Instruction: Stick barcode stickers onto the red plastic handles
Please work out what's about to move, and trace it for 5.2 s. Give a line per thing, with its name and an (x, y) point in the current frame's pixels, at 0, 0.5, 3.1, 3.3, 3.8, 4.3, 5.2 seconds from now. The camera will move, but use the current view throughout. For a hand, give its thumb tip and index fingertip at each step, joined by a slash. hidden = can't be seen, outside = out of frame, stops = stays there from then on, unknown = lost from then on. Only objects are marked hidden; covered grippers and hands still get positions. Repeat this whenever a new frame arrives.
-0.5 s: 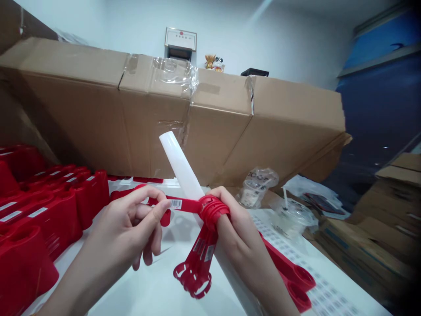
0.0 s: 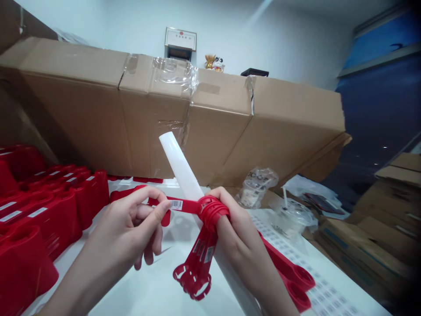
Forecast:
bunch of red plastic handles: (203, 235) (198, 220) (201, 232) (198, 236) (198, 240) (198, 241) (202, 235)
white barcode sticker: (175, 205) (180, 193) (192, 238) (189, 245) (186, 248) (186, 250) (191, 241)
white barcode sticker: hidden hidden (157, 204) (170, 209) (168, 206) (169, 207) (177, 199)
left hand: (174, 203)/(168, 208) (168, 186)/(146, 188) (156, 208)/(131, 184) (169, 200)/(149, 185) (164, 197)/(151, 187) (162, 200)/(148, 190) (183, 195)/(149, 181)
right hand: (210, 200)/(207, 219) (209, 194)/(205, 208) (210, 198)/(206, 215) (208, 204)/(201, 218) (206, 206)/(201, 227) (205, 207)/(198, 226) (214, 201)/(204, 213)

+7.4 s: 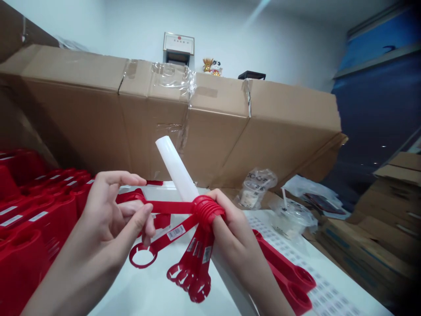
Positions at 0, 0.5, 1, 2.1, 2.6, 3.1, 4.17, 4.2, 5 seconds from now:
bunch of red plastic handles: (197, 237) (196, 240) (195, 243) (192, 246) (182, 241) (181, 237) (192, 233) (193, 233) (201, 234)
white sticker backing strip: (197, 205) (195, 206) (194, 207) (190, 211) (183, 211) (182, 209) (198, 213) (199, 215) (205, 218)
white barcode sticker: (176, 233) (175, 237) (173, 240) (167, 241) (161, 232) (163, 229) (179, 225) (180, 226) hidden
white barcode sticker: hidden (167, 217) (165, 214) (164, 211) (161, 205) (160, 201) (173, 211) (174, 214) (188, 225)
left hand: (154, 201)/(138, 181) (162, 206)/(145, 185) (158, 205)/(145, 187) (163, 200)/(148, 185) (149, 184)/(150, 182) (133, 173)/(138, 177) (172, 207)/(166, 220) (177, 211)/(168, 226) (189, 241)/(205, 224)
right hand: (205, 203)/(203, 219) (205, 208)/(203, 223) (204, 209)/(201, 227) (201, 215)/(193, 230) (192, 213)/(193, 230) (192, 204)/(194, 219) (202, 201)/(197, 208) (203, 202)/(198, 208) (206, 196)/(203, 205)

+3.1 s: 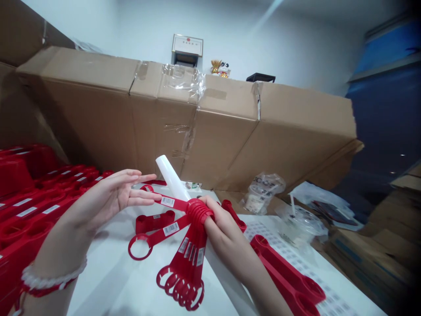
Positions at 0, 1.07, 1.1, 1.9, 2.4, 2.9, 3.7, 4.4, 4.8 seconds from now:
bunch of red plastic handles: (188, 239) (199, 235) (200, 235) (208, 236) (209, 237) (213, 229) (207, 231) (206, 228) (211, 229)
white sticker backing strip: (190, 211) (206, 216) (207, 218) (212, 221) (213, 221) (219, 217) (214, 221) (216, 213) (216, 215)
white barcode sticker: (171, 229) (187, 226) (188, 227) hidden hidden hidden hidden hidden hidden
white barcode sticker: (168, 202) (181, 212) (182, 215) (195, 227) (202, 228) (206, 221) hidden hidden hidden
left hand: (143, 173)/(147, 177) (180, 208)/(173, 221) (184, 212)/(175, 227) (196, 243)/(212, 227) (209, 242)/(220, 233) (209, 227)/(216, 249) (201, 227)/(192, 255) (202, 249)/(189, 251) (203, 236)/(185, 258)
right hand: (200, 206)/(202, 221) (210, 204)/(205, 211) (210, 204)/(205, 211) (213, 199)/(210, 208) (216, 196)/(212, 204) (224, 191)/(219, 198) (222, 212)/(215, 212) (226, 211)/(218, 210) (233, 220)/(222, 217)

